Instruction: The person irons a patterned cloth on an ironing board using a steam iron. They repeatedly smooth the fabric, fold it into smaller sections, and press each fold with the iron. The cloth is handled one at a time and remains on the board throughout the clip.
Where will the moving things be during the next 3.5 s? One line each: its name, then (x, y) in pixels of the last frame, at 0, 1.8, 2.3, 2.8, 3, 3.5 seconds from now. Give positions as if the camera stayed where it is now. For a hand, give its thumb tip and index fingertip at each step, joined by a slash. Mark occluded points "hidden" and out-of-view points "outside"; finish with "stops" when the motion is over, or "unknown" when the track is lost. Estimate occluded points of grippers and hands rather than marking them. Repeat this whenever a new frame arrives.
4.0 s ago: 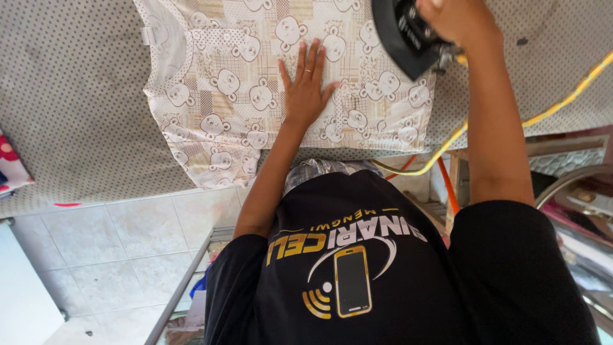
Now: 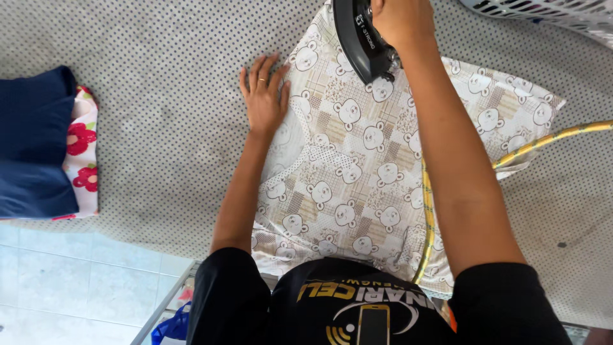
black steam iron with wooden handle: hidden hidden hidden (514, 229) (501, 223) (490, 209)
beige bear-patterned shirt: (378, 163) (378, 163) (359, 172) (384, 204) stops
left hand: (287, 84)/(285, 68) (336, 193)/(333, 171) (438, 262)/(440, 248) (426, 254)/(435, 251) (403, 215)/(416, 212) (359, 188)/(347, 159)

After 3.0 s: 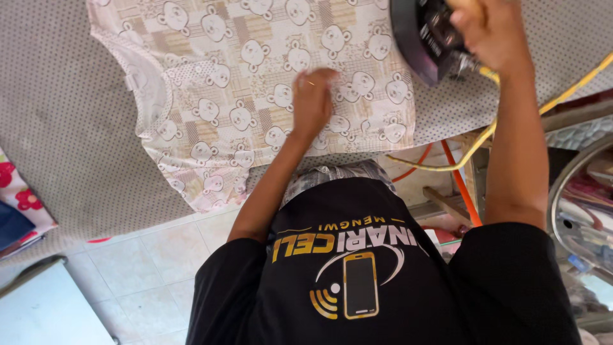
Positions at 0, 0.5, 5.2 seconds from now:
black steam iron with wooden handle: (431, 34) (422, 29) (327, 47)
left hand: (326, 89)/(332, 77) (277, 91)/(248, 69) (183, 130)/(176, 117)
right hand: (459, 19)/(469, 23) outside (323, 29)/(333, 11)

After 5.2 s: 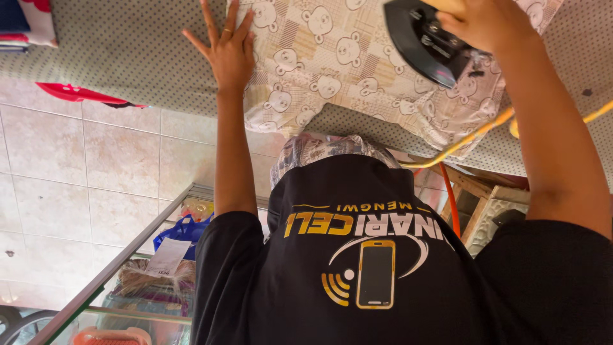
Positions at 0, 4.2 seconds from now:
black steam iron with wooden handle: (433, 38) (422, 1)
left hand: (250, 30)/(252, 11) (326, 4)/outside
right hand: (444, 19)/(460, 9) outside

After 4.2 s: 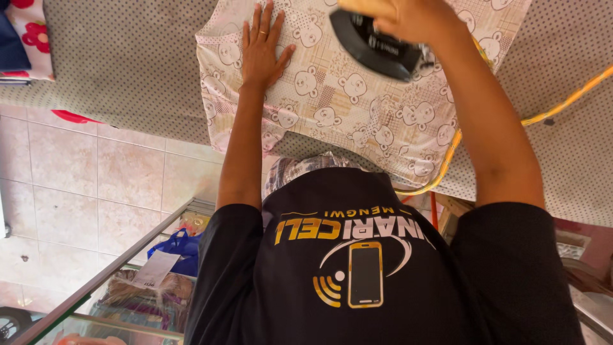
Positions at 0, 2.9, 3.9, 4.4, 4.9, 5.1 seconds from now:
black steam iron with wooden handle: (381, 38) (574, 57) stops
beige bear-patterned shirt: (350, 81) outside (367, 44) (363, 52) (364, 41) (360, 40)
left hand: (295, 42)/(283, 4) outside unknown
right hand: (375, 31)/(385, 14) (514, 69)/(513, 48) (472, 81)/(476, 74) (476, 82)/(482, 82) (484, 73)/(512, 60) (469, 98)/(486, 104)

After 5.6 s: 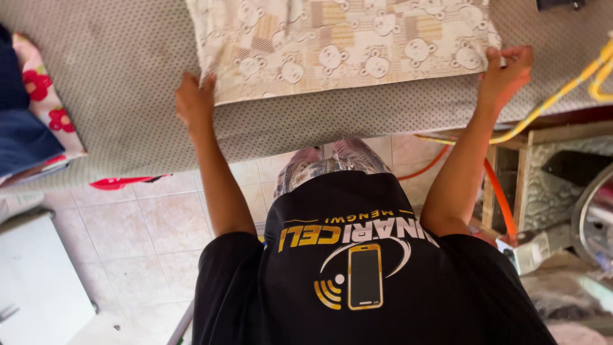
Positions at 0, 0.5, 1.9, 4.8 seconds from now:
black steam iron with wooden handle: (561, 4) hidden (540, 3) hidden
beige bear-patterned shirt: (345, 40) (328, 48) (329, 71) (329, 71)
left hand: (214, 78)/(198, 84) (239, 73)/(213, 43) (412, 78)/(426, 61) (260, 82)/(239, 59)
right hand: (490, 48)/(505, 51) (462, 94)/(474, 94) outside unknown

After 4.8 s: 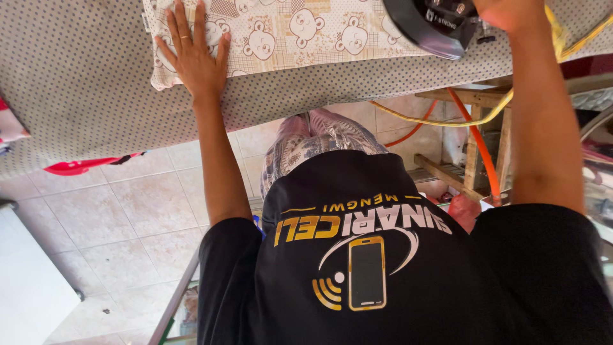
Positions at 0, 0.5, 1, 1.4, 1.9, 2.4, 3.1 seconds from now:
black steam iron with wooden handle: hidden (403, 2) (362, 12) (317, 25) (267, 41) (337, 29) hidden
left hand: (228, 34)/(200, 5) (230, 32)/(195, 3) (208, 47)/(180, 10) (195, 46)/(177, 14) (166, 47)/(156, 21) (168, 47)/(174, 26) (252, 28)/outside

